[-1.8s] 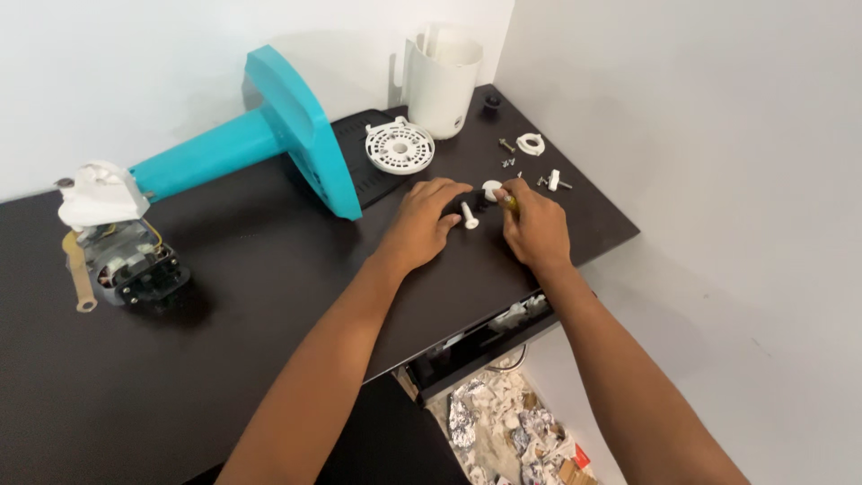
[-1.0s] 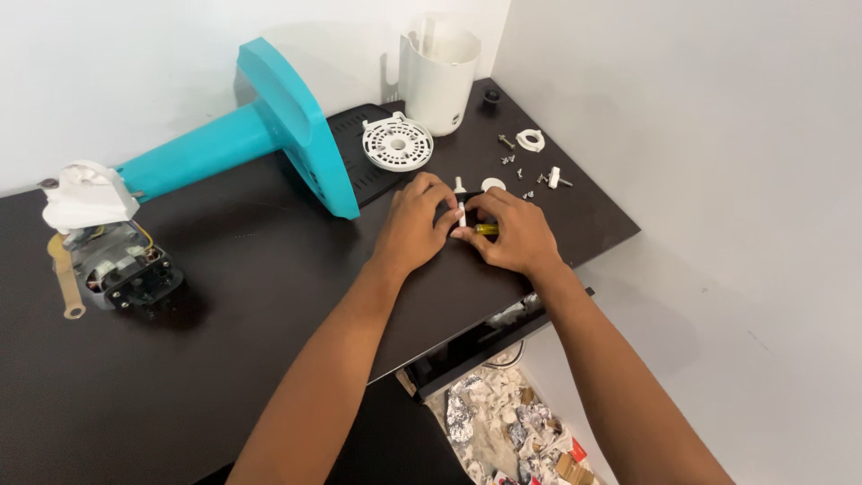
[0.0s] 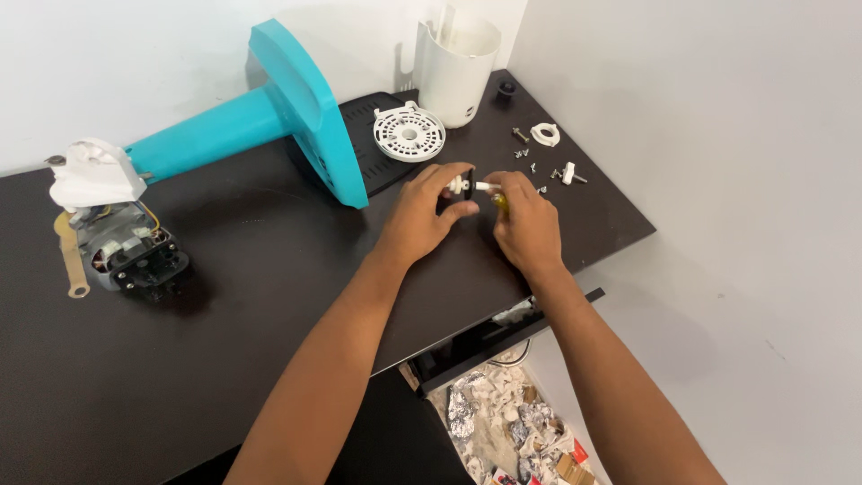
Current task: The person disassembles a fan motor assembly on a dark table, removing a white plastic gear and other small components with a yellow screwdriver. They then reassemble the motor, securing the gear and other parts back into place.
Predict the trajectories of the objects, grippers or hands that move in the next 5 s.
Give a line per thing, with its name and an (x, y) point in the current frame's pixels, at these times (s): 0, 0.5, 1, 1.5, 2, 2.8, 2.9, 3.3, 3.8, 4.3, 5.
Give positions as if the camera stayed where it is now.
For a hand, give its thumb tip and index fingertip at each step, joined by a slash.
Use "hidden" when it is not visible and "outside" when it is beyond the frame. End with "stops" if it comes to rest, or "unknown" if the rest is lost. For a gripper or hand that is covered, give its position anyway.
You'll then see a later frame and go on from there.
yellow screwdriver: (500, 201) (499, 202) (506, 198) (509, 198) (503, 203) (493, 202) (494, 201) (497, 201) (493, 204) (488, 204) (452, 221)
white shaft with black cover plate: (473, 185) (465, 181) (471, 176) (481, 168) (502, 167) (489, 160) (487, 148) stops
small white plastic gear: (457, 185) (453, 181) (430, 168) (430, 169) (448, 191) (456, 185) (464, 176) stops
left hand: (473, 210)/(466, 170) (467, 200)/(461, 168) (439, 179)/(439, 160) (441, 181)/(433, 162) (452, 203)/(447, 181) (450, 201)/(444, 181) (450, 201)/(445, 179) (453, 203)/(447, 181) (453, 228)/(446, 198) (335, 275)/(336, 267) (37, 192)/(42, 193)
right hand: (500, 199)/(493, 183) (499, 199)/(493, 181) (507, 195)/(501, 179) (507, 194)/(508, 178) (489, 192)/(504, 176) (492, 196)/(503, 160) (494, 196)/(503, 170) (498, 203)/(494, 185) (496, 205)/(489, 185) (482, 201)/(486, 194) (426, 188)/(443, 196)

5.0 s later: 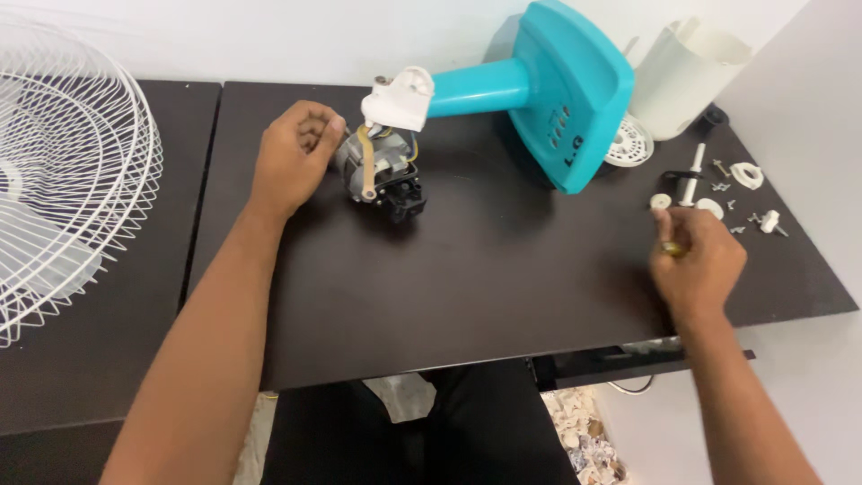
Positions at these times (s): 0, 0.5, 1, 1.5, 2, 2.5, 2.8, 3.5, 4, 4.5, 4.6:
yellow screwdriver: (671, 248) (497, 179) (480, 159) (464, 176) (465, 160) (456, 188) (474, 160) (430, 184) (433, 204) stops
fan motor with black gearbox: (381, 167) (381, 167) (376, 178) (377, 169) (389, 157) (388, 155) (389, 154) (376, 145) stops
left hand: (334, 120)/(332, 122) (325, 103)/(334, 124) (370, 170)/(365, 133) (382, 215)/(373, 136) (422, 187)/(372, 133) (420, 186)/(371, 129) (416, 194)/(372, 126) (389, 192)/(366, 115) (387, 190)/(363, 111) (368, 141)/(364, 117) (359, 129)/(364, 116)
right hand: (653, 208)/(668, 221) (468, 147)/(460, 155) (450, 140)/(444, 142) (454, 142)/(451, 163) (451, 150)/(451, 149) (449, 170)/(445, 174) (465, 141)/(463, 148) (435, 182)/(431, 179) (430, 187)/(436, 224) (429, 187)/(430, 220) (429, 187)/(430, 220)

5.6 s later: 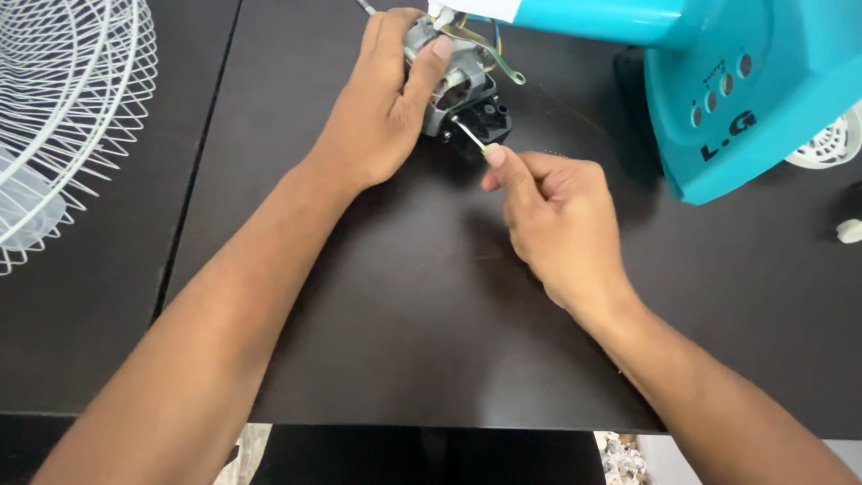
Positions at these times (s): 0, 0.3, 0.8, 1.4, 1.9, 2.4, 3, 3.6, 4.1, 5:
yellow screwdriver: (485, 148) (482, 151) (488, 150) (492, 173) (471, 148) (470, 152) (481, 181) (482, 179) (463, 152) (460, 155)
left hand: (436, 47)/(430, 21) (437, 47)/(434, 16) (431, 35)/(419, 15) stops
right hand: (496, 153)/(493, 199) (489, 157)/(492, 188) (488, 148)/(490, 168) (494, 140)/(475, 182) (477, 153)/(479, 199) (478, 156)/(480, 201) (476, 159)/(486, 199) (477, 153)/(485, 196) (469, 158)/(474, 208) (463, 164)/(474, 197)

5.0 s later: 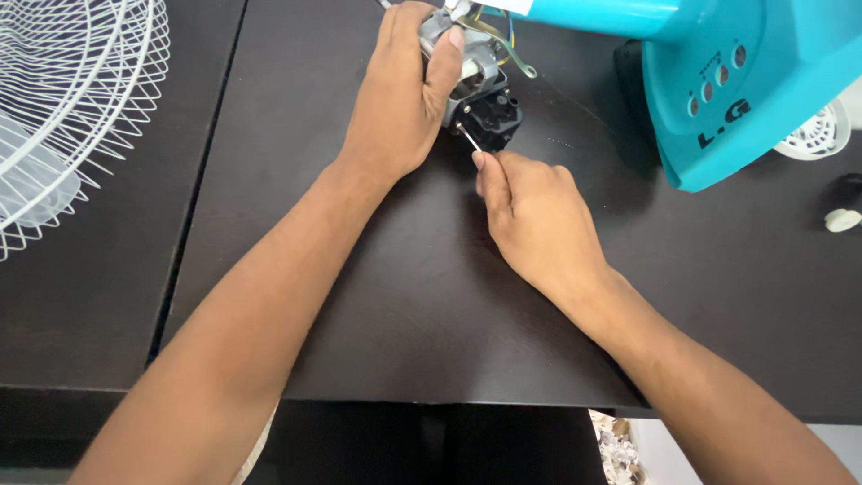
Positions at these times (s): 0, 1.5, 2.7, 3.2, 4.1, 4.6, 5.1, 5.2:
yellow screwdriver: (477, 148) (571, 73) (564, 85) (562, 131) (547, 148) (565, 127) (553, 138) (553, 137)
fan motor with black gearbox: (470, 73) (473, 85) (461, 101) (468, 96) (470, 98) (472, 93) stops
left hand: (454, 39)/(438, 11) (467, 24)/outside (485, 94)/(472, 81) (455, 57)/(457, 39) (502, 81)/(508, 68) (504, 62)/(481, 59) (469, 25)/(435, 20) (459, 20)/(435, 2)
right hand: (480, 156)/(489, 189) (574, 88)/(576, 88) (563, 96)/(574, 97) (542, 121)/(545, 125) (525, 140)/(529, 139) (543, 118)/(549, 121) (532, 131)/(534, 131) (532, 132)/(535, 131)

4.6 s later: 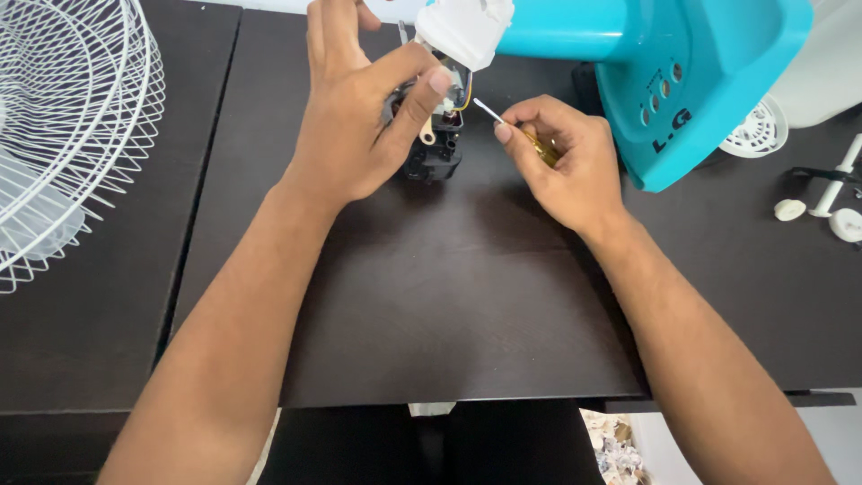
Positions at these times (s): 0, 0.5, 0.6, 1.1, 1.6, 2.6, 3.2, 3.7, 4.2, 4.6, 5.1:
yellow screwdriver: (523, 137) (513, 147) (513, 147) (511, 149) (509, 150) stops
left hand: (452, 82)/(436, 80) (421, 52)/(391, 48) (412, 47)/(390, 33) (379, 50)/(380, 13) (400, 55)/(397, 43) (376, 47)/(374, 0) (361, 30)/(390, 46) (392, 44)/(413, 59) (408, 119)/(416, 84) (443, 153)/(450, 49) (458, 143)/(439, 87)
right hand: (502, 130)/(508, 133) (494, 142)/(496, 142) (493, 143)/(496, 142) (490, 146)/(494, 144) (489, 148)/(492, 147) (488, 150)/(492, 147) stops

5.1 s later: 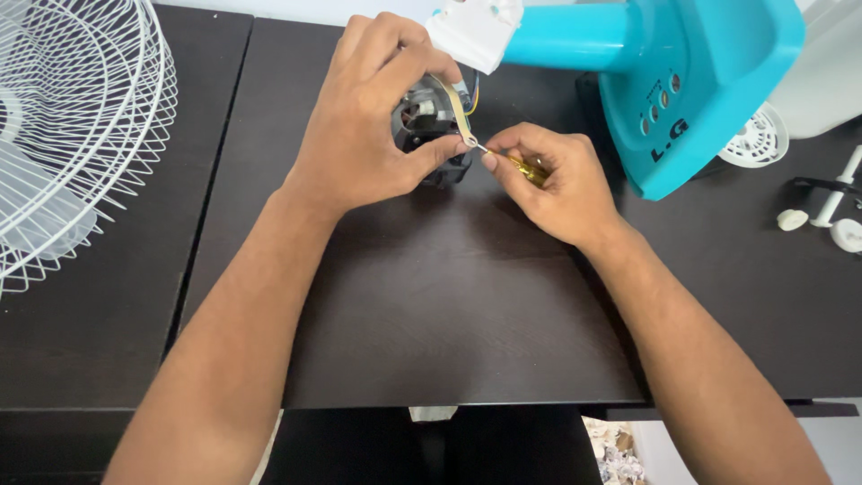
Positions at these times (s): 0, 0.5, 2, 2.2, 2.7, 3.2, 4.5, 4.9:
fan motor with black gearbox: (430, 116) (430, 116) (438, 113) (439, 114) (444, 113) (450, 116) (454, 109) (456, 108)
left hand: (463, 148)/(445, 94) (473, 162)/(457, 115) (389, 100)/(453, 55) (388, 94)/(465, 48) (415, 91)/(447, 37) (426, 98)/(483, 60) (426, 95)/(474, 40) (465, 97)/(469, 27)
right hand: (490, 160)/(491, 155) (489, 160)/(491, 155) (490, 161)/(491, 158) (489, 162)/(490, 158) (490, 162)/(493, 160) (488, 162)/(491, 157) (480, 177)/(475, 124) (480, 177)/(475, 125)

